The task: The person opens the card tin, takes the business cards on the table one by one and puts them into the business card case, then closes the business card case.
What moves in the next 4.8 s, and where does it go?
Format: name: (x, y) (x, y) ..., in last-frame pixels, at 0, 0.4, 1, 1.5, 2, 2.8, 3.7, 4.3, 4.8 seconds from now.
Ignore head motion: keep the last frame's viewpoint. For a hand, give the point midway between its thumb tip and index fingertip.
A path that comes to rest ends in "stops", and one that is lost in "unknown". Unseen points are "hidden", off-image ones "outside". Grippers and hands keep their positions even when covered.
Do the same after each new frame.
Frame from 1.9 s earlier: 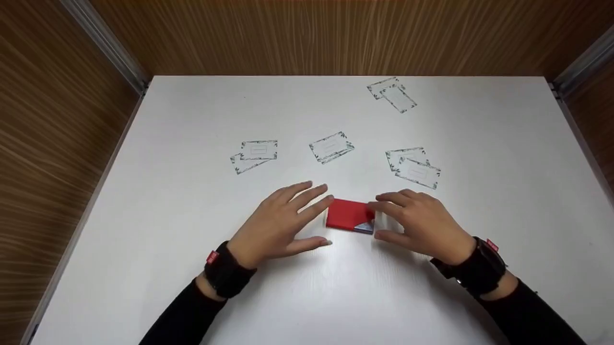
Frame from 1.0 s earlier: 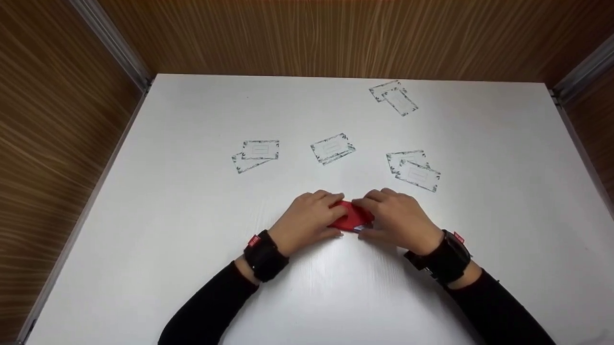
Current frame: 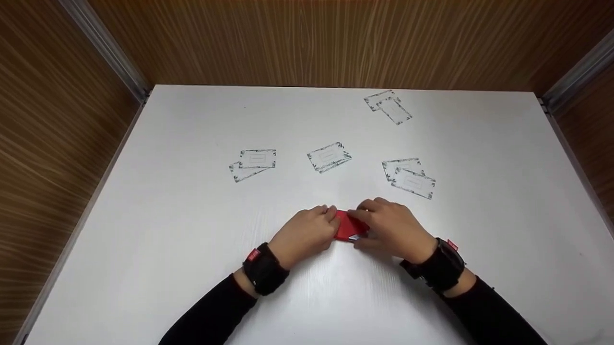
left hand: (338, 221) (337, 219) (335, 215) (336, 208) (337, 214) (333, 219) (334, 218) unknown
right hand: (357, 227) (358, 228) (357, 226) (355, 217) (356, 220) (358, 226) (373, 204) (413, 185) (410, 186)

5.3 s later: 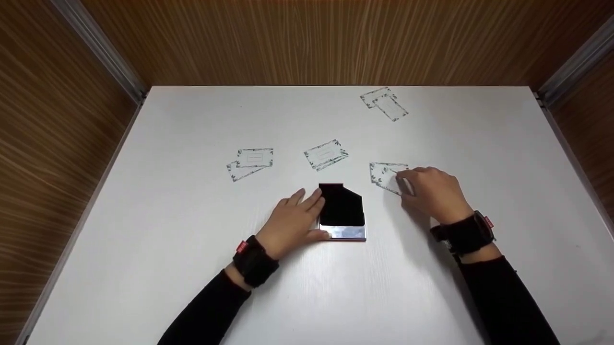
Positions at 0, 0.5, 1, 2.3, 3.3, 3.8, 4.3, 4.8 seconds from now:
white business card with leafy border: (398, 184) (403, 173) (398, 175) (389, 176) (360, 181) (347, 195) (344, 200) (341, 212)
right hand: (405, 181) (414, 170) (412, 168) (411, 168) (385, 175) (368, 188) (364, 193) (359, 201)

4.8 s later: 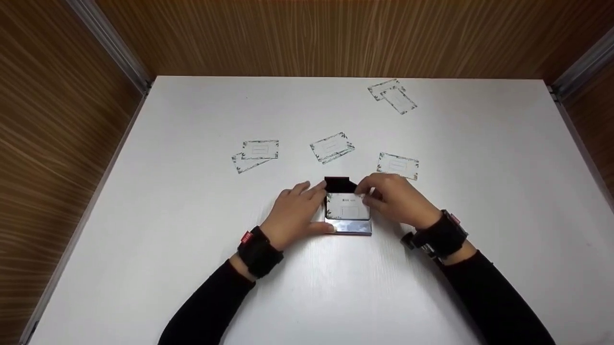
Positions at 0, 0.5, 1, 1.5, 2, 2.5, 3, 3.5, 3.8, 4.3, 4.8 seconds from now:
right hand: (365, 195) (362, 204) (363, 210) (363, 210) (360, 213) (374, 187) (403, 164) (405, 173) (406, 181) (404, 177) (409, 177)

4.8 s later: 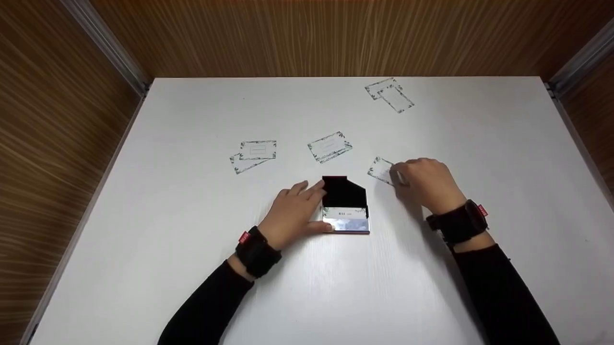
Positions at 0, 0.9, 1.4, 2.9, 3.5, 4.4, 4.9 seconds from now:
white business card with leafy border: (389, 173) (393, 164) (390, 173) (368, 185) (348, 199) (345, 209) (345, 212)
right hand: (407, 175) (410, 163) (403, 166) (390, 177) (366, 188) (362, 200) (360, 207)

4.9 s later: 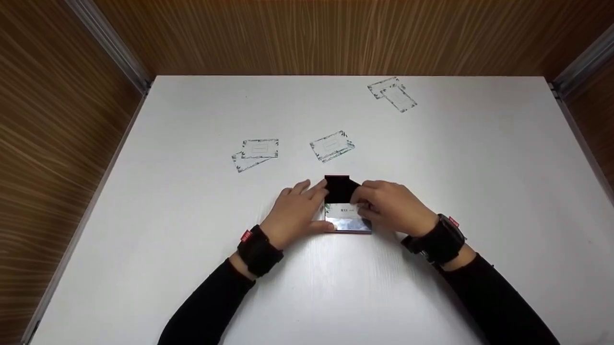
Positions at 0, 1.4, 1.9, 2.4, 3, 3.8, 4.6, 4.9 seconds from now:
white business card with leafy border: (330, 144) (330, 144) (330, 144) (330, 144) (338, 157) (340, 158) (344, 142) (339, 143)
right hand: (362, 207) (357, 209) (358, 187) (347, 154) (351, 160) (353, 162) (365, 140) (361, 138)

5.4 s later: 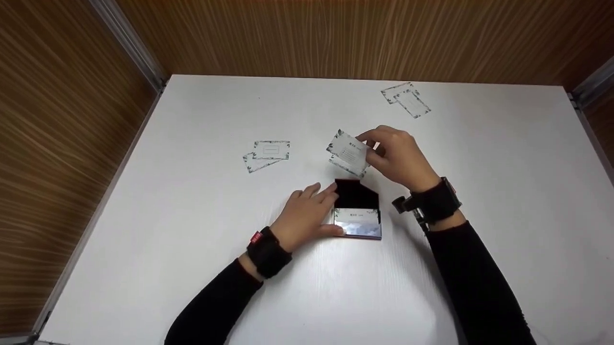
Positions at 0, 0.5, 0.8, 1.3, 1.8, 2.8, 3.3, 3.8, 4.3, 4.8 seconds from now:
white business card with leafy border: (348, 149) (355, 172) (356, 179) (359, 197) (358, 205) (356, 215) stops
right hand: (369, 144) (372, 163) (373, 170) (374, 188) (372, 195) (372, 205) (372, 210) (370, 212) (368, 214) (362, 184)

